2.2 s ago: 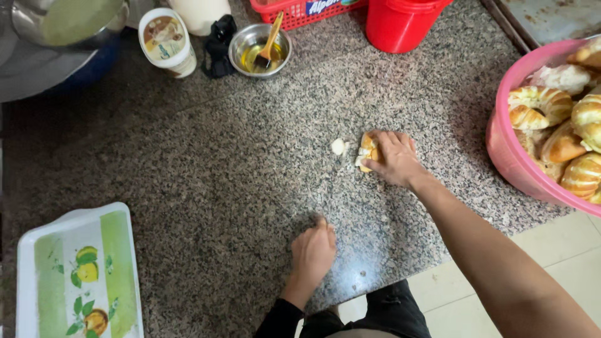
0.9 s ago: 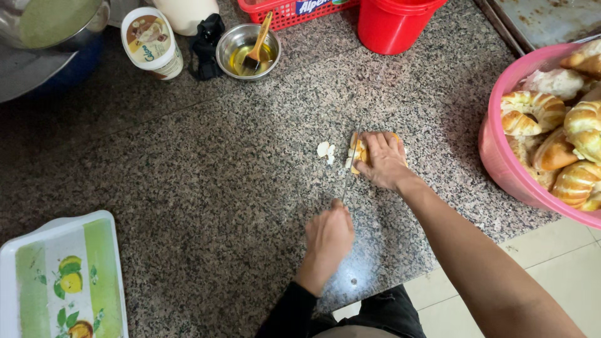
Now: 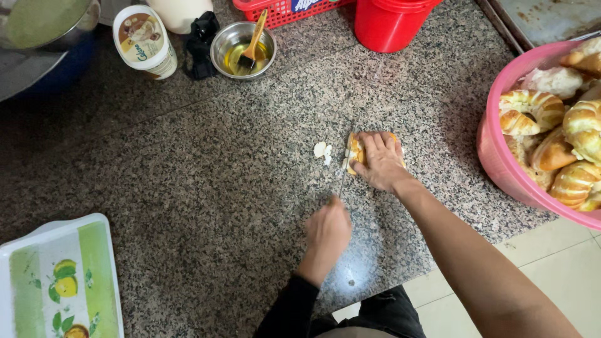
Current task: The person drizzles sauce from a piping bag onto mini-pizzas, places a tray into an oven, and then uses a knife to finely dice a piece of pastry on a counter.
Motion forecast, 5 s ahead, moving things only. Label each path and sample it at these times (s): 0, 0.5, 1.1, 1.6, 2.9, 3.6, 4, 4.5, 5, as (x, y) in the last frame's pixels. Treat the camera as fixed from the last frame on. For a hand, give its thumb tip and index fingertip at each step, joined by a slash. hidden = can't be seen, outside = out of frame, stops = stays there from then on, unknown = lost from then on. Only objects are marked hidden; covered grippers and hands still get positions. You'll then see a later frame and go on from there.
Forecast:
long thin knife: (342, 177) (344, 166) (337, 182) (338, 189) (333, 198) (334, 193) (326, 205) (327, 194) (347, 189)
left hand: (344, 206)/(333, 199) (345, 201)/(337, 196) (339, 219)/(331, 212) (338, 219)/(332, 218) (334, 229)/(328, 226) (337, 229)/(329, 225) (328, 239)/(321, 241) (336, 225)/(332, 229) (345, 218)/(336, 210)
right hand: (352, 166)/(360, 135) (351, 167)/(360, 136) (350, 165)/(358, 134) (350, 164)/(359, 134) (347, 167)/(355, 136) (347, 168)/(355, 137) (349, 168)/(356, 137) (360, 175)/(364, 145) (359, 175)/(361, 146)

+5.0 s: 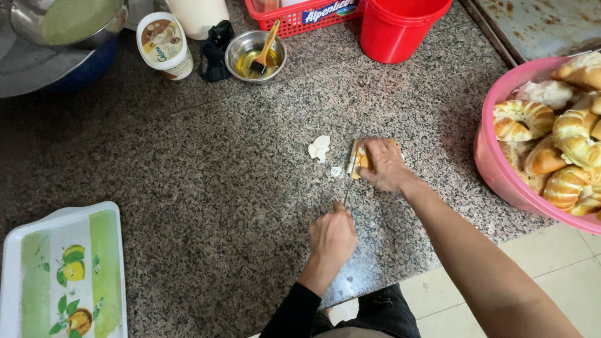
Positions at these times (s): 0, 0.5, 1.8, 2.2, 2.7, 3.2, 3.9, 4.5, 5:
long thin knife: (347, 183) (347, 179) (344, 180) (347, 175) (346, 179) (344, 193) (349, 173) (339, 202) (339, 213)
left hand: (345, 211)/(336, 204) (344, 214)/(339, 208) (341, 216)/(336, 213) (344, 207)/(338, 207) (346, 214)/(338, 211) (342, 230)/(332, 219) (348, 204)/(340, 198) (339, 235)/(331, 228) (338, 246)/(330, 238)

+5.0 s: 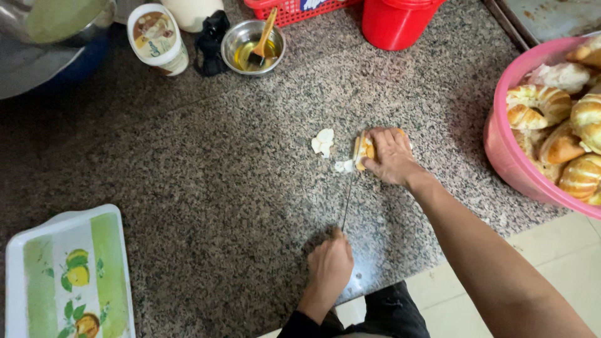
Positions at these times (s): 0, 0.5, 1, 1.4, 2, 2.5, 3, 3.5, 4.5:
long thin knife: (347, 207) (330, 188) (360, 172) (359, 172) (361, 158) (356, 168) (355, 175) (354, 175) (349, 180)
left hand: (347, 240)/(338, 232) (335, 219)/(329, 217) (360, 203)/(346, 193) (358, 204)/(347, 199) (360, 188)/(351, 183) (357, 198)/(351, 200) (354, 210)/(346, 204) (354, 207)/(346, 206) (348, 213)/(340, 210)

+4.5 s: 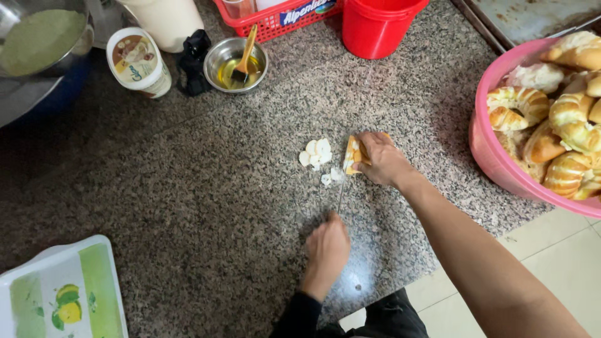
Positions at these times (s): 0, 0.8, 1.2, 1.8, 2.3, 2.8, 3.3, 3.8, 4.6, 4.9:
long thin knife: (341, 190) (339, 191) (339, 191) (341, 207) (340, 222) (342, 185) (356, 175) (352, 188) (353, 175) (353, 173)
left hand: (342, 223)/(334, 220) (340, 224)/(330, 217) (343, 227)/(334, 219) (347, 240)/(339, 237) (350, 260)/(337, 254) (349, 211)/(341, 214) (361, 203)/(351, 202) (355, 223)/(346, 221) (357, 208)/(347, 204) (356, 207)/(349, 207)
right hand: (354, 169)/(359, 136) (353, 169)/(358, 136) (354, 167)/(358, 135) (357, 165)/(358, 133) (357, 165)/(359, 134) (367, 165)/(363, 132) (360, 164)/(364, 133) stops

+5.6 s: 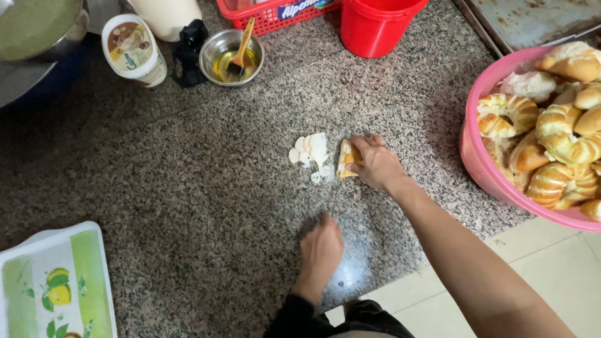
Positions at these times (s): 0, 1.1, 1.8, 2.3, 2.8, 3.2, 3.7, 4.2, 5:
long thin knife: (335, 191) (338, 172) (337, 193) (346, 170) (344, 172) (338, 191) (325, 217) (314, 195) (346, 187)
golden bread roll piece: (358, 157) (358, 155) (363, 158) (365, 158) (365, 159) (364, 160) (370, 160) (370, 166) (364, 160)
left hand: (337, 224)/(329, 219) (338, 202)/(331, 202) (334, 227)/(327, 220) (345, 202)/(338, 200) (343, 203)/(338, 203) (335, 223)/(330, 221) (323, 244)/(316, 243) (315, 226)/(310, 227) (343, 219)/(333, 209)
right hand: (348, 170)/(353, 139) (349, 166)/(355, 136) (353, 186)/(365, 138) (356, 182)/(363, 141) (360, 174)/(363, 142) (361, 174)/(362, 144) (354, 182)/(368, 140) (355, 188)/(367, 146) (356, 185)/(362, 151)

